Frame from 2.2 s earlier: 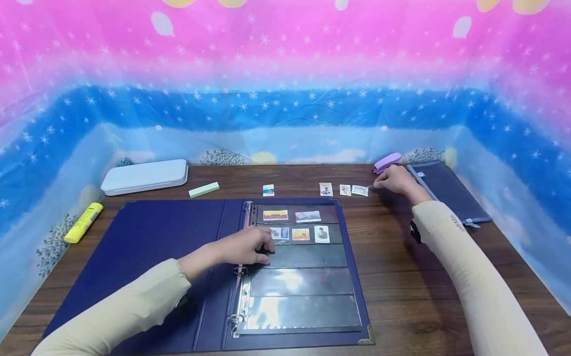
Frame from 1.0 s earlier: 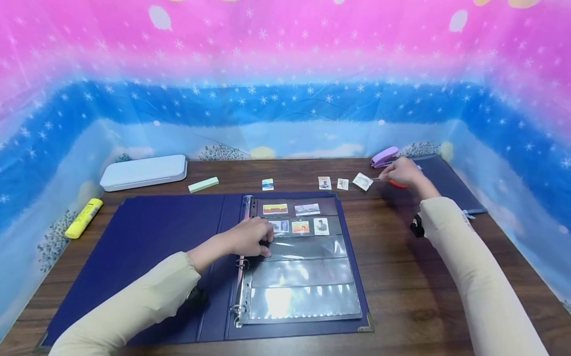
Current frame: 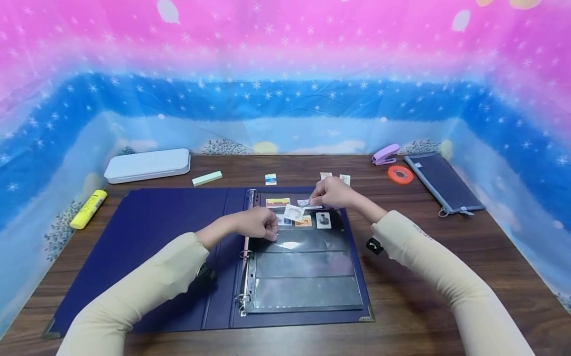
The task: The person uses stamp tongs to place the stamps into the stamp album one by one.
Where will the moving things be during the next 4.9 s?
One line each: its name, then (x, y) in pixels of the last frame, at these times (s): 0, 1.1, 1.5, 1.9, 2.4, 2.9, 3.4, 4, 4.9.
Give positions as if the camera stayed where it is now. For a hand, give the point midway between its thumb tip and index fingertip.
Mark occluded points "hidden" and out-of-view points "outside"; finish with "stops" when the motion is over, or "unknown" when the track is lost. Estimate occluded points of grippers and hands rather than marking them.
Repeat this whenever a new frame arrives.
metal stamp tongs: (312, 207) (288, 225) (282, 226) (283, 226) (299, 208) (345, 171) (354, 177) (350, 167) (303, 224)
wide pale lilac stamp: (294, 213) (275, 239) (270, 240) stops
small cream stamp: (345, 179) (345, 179) (345, 179) (345, 179) (345, 179) (345, 179) (343, 182) (337, 173) (293, 235)
right hand: (304, 202) (284, 222) (278, 224) (278, 223) (294, 204) (338, 170) (348, 175) (343, 170) (298, 219)

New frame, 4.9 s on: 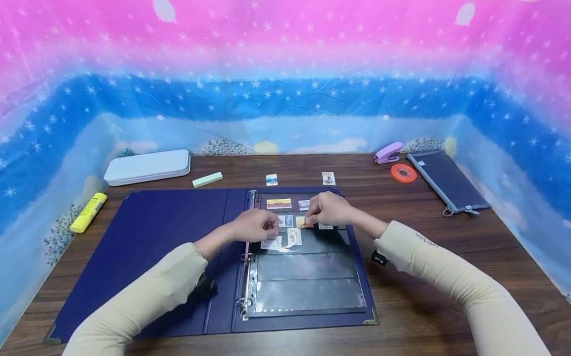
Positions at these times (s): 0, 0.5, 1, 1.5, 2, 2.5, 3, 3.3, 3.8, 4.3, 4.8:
metal stamp tongs: (305, 225) (302, 229) (323, 192) (338, 172) (340, 173) (336, 174) (335, 170) (334, 166) (323, 210) (323, 224) (324, 228)
white stamp with dark figure: (328, 178) (328, 178) (328, 178) (328, 178) (328, 178) (325, 181) (324, 178) (321, 175) (310, 219) (310, 233) (312, 237)
right hand: (300, 220) (298, 225) (318, 190) (332, 170) (334, 172) (332, 173) (331, 170) (328, 169) (319, 208) (319, 222) (321, 225)

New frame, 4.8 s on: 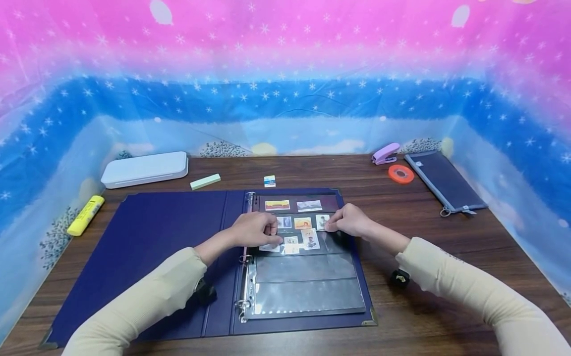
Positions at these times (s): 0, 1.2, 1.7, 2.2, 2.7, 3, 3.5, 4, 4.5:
metal stamp tongs: (322, 229) (326, 222) (298, 176) (281, 174) (280, 177) (285, 172) (280, 178) (279, 178) (298, 169)
blue and white stamp: (269, 181) (269, 181) (269, 181) (269, 181) (269, 183) (269, 184) (270, 184) (269, 185) (287, 178)
right hand: (319, 226) (319, 218) (293, 175) (277, 172) (277, 174) (282, 171) (278, 176) (277, 175) (292, 168)

